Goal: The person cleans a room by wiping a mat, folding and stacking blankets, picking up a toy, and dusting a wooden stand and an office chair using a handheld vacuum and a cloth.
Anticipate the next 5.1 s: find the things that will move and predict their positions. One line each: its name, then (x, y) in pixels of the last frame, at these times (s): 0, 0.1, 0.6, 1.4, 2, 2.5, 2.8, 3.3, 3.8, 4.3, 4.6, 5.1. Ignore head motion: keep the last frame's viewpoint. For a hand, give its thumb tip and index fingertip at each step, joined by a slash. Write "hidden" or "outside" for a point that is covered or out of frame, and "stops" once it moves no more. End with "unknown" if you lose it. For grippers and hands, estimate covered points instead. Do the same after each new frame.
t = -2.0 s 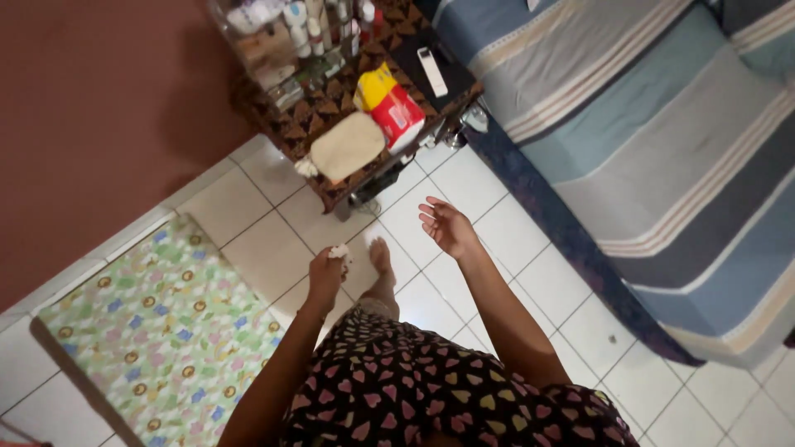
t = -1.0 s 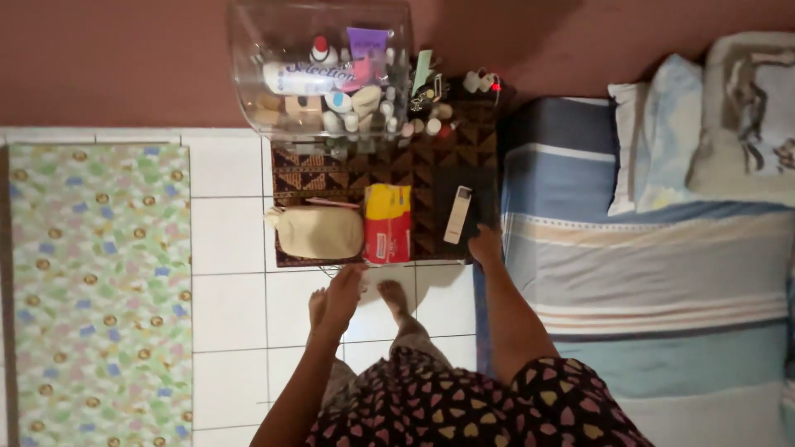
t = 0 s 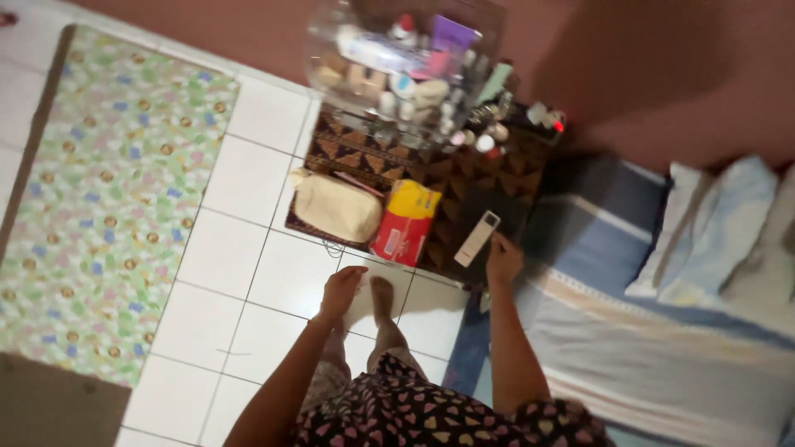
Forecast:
black handheld brush: hidden hidden (243, 246) outside outside outside outside outside outside outside outside outside
crumpled white tissue: (361, 278) (348, 284) (227, 355) outside outside outside hidden hidden hidden hidden hidden hidden
left hand: (360, 270)/(366, 267) (345, 274)/(351, 272) (186, 362)/(201, 354) outside outside outside outside outside outside outside outside outside
right hand: (496, 238)/(494, 234) (489, 239)/(490, 230) (264, 251)/(257, 253) outside outside outside outside outside outside outside outside outside

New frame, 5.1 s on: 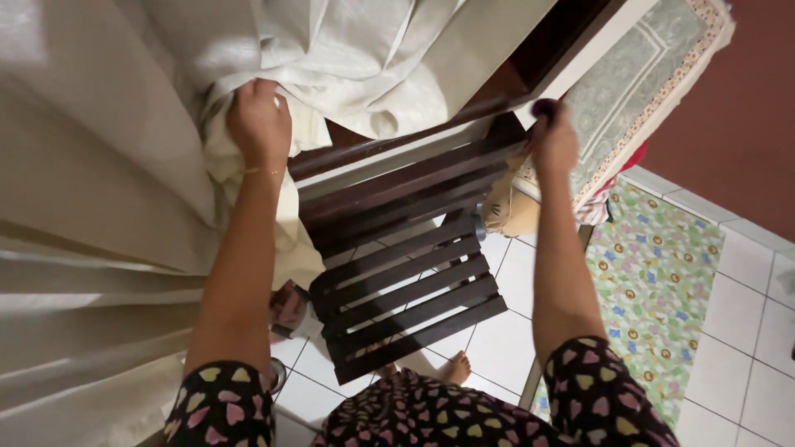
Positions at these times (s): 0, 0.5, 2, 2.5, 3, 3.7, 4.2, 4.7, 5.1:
black handheld brush: (544, 114) (397, 171) (481, 179) (389, 222) (440, 207) (469, 191) (449, 203) (442, 199) (507, 175)
crumpled white tissue: hidden (311, 205) (226, 222) hidden hidden (330, 202) (321, 196) (321, 205) (319, 205)
cream curtain: (335, 68) (342, 95) (326, 152) (329, 151) (335, 141) (342, 130) (340, 133) (355, 118) (361, 120)
left hand: (272, 99)/(276, 90) (329, 190)/(313, 190) (223, 232)/(222, 214) (257, 186)/(256, 192) (372, 242)/(351, 196) (336, 194)/(335, 180) (340, 201)/(333, 196) (337, 201)/(337, 191) (337, 195)/(336, 189)
right hand: (538, 122)/(539, 116) (401, 191)/(405, 170) (480, 183)/(487, 172) (387, 226)/(402, 208) (436, 212)/(447, 205) (455, 200)/(465, 194) (443, 215)/(457, 209) (447, 210)/(449, 201) (493, 178)/(514, 170)

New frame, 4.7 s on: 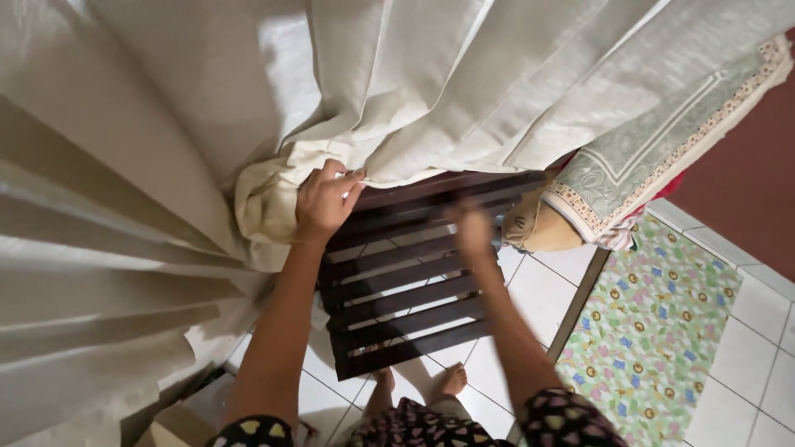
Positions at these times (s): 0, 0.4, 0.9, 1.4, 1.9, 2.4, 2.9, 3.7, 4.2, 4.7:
black handheld brush: (460, 202) (529, 186) (501, 199) (540, 210) (338, 259) (486, 220) (493, 217) (507, 251) (441, 269) (524, 240)
crumpled white tissue: (344, 189) (343, 188) (338, 190) (344, 189) (344, 187) (346, 184) (365, 179) (395, 260) (386, 325) (381, 325)
cream curtain: (391, 106) (394, 110) (391, 110) (384, 118) (381, 113) (379, 114) (399, 106) (314, 223) stops
left hand: (360, 187)/(361, 177) (362, 181)/(362, 174) (356, 184)/(358, 172) (361, 182)/(360, 175) (362, 178)/(361, 173) (363, 176)/(363, 167) (383, 170)/(382, 167) (415, 260)/(406, 248) (407, 331)/(390, 317) (398, 320)/(382, 309)
right hand: (464, 214)/(466, 205) (514, 186)/(536, 181) (491, 203)/(502, 199) (536, 213)/(551, 214) (326, 266)/(336, 262) (479, 222)/(496, 219) (492, 223)/(494, 215) (499, 256)/(507, 250) (438, 270)/(441, 262) (511, 239)/(517, 241)

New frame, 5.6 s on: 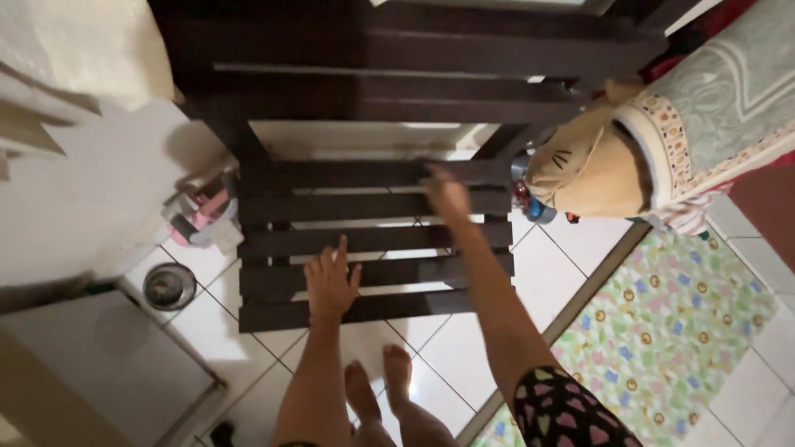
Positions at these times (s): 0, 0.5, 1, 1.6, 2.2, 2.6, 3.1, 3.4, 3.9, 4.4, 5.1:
black handheld brush: (431, 173) (611, 105) (572, 106) (603, 135) (658, 143) (248, 141) (437, 143) (367, 194) (518, 212) (289, 171) (387, 214)
crumpled white tissue: hidden hidden hidden hidden hidden (336, 258) (326, 258) (320, 258) (286, 263) (250, 269) (244, 269)
left hand: (359, 262)/(343, 234) (357, 261)/(340, 234) (359, 263)/(342, 235) (360, 267)/(342, 239) (360, 268)/(343, 240) (364, 271)/(348, 249) (359, 265)/(348, 240) (335, 262)/(328, 243) (253, 275)/(251, 273) (268, 267)/(253, 254) (260, 268)/(252, 253)
right hand: (431, 183)/(432, 166) (610, 121)/(625, 111) (574, 105)/(591, 102) (601, 131)/(620, 122) (660, 145)/(669, 142) (284, 160)/(276, 132) (438, 164)/(443, 145) (371, 201)/(378, 187) (509, 208)/(525, 203) (296, 179)/(300, 164) (381, 220)/(385, 209)

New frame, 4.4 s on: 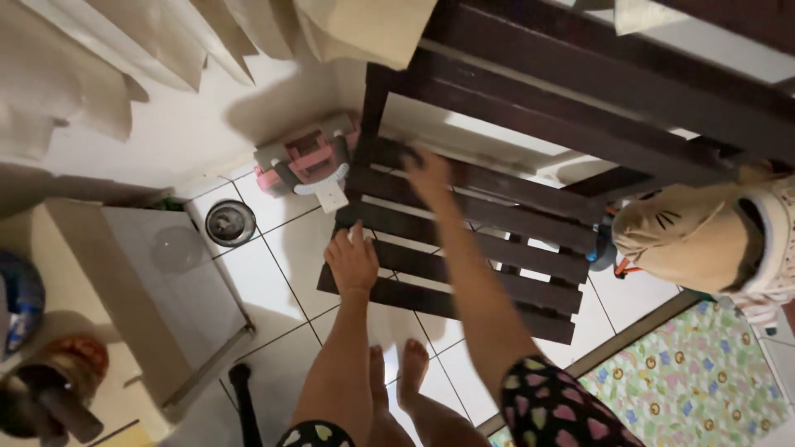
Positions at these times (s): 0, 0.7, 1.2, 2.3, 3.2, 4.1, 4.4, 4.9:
black handheld brush: (407, 154) (478, 220) (470, 235) (544, 292) (498, 243) outside outside outside
crumpled white tissue: (352, 235) (348, 233) (345, 232) (358, 269) (379, 274) (625, 0) outside (631, 376)
cream curtain: (366, 30) (366, 30) (366, 30) (366, 30) (366, 30) (366, 30) outside outside
left hand: (368, 238)/(358, 221) (362, 237)/(358, 220) (355, 234)/(353, 220) (361, 266)/(360, 260) (384, 275)/(380, 267) (607, 9)/outside (623, 6)/outside (651, 395)/(637, 340)
right hand: (413, 163)/(419, 150) (472, 225)/(478, 215) (480, 240)/(489, 230) (543, 297)/(543, 286) (501, 254)/(500, 245) outside outside outside

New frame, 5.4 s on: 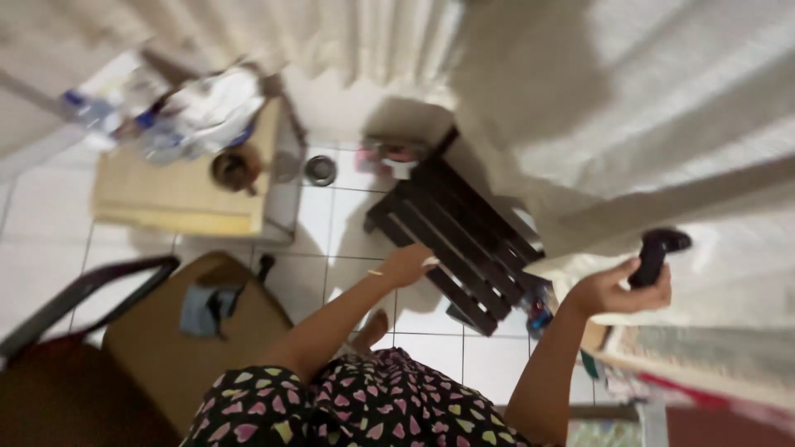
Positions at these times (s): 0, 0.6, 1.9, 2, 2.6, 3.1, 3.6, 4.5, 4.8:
black handheld brush: (656, 255) (433, 225) (263, 250) (266, 247) (283, 238) (275, 274) (220, 307) (203, 281) (179, 283)
crumpled white tissue: (430, 261) hidden hidden hidden hidden hidden hidden (175, 357) (175, 355)
blue-gray cloth: (209, 310) (209, 310) (225, 294) (226, 292) (194, 175) stops
left hand: (434, 265)/(436, 262) (298, 364)/(301, 366) (237, 288)/(221, 282) (241, 283)/(235, 280) (212, 220)/(214, 213) (226, 381)/(230, 385) (188, 371)/(182, 384) (220, 371)/(179, 343) (219, 375)/(179, 342)
right hand: (643, 263)/(665, 268) (435, 232)/(445, 226) (270, 244)/(270, 251) (274, 242)/(274, 248) (289, 233)/(291, 238) (274, 270)/(278, 268) (218, 312)/(227, 302) (211, 290)/(211, 279) (190, 287)/(186, 277)

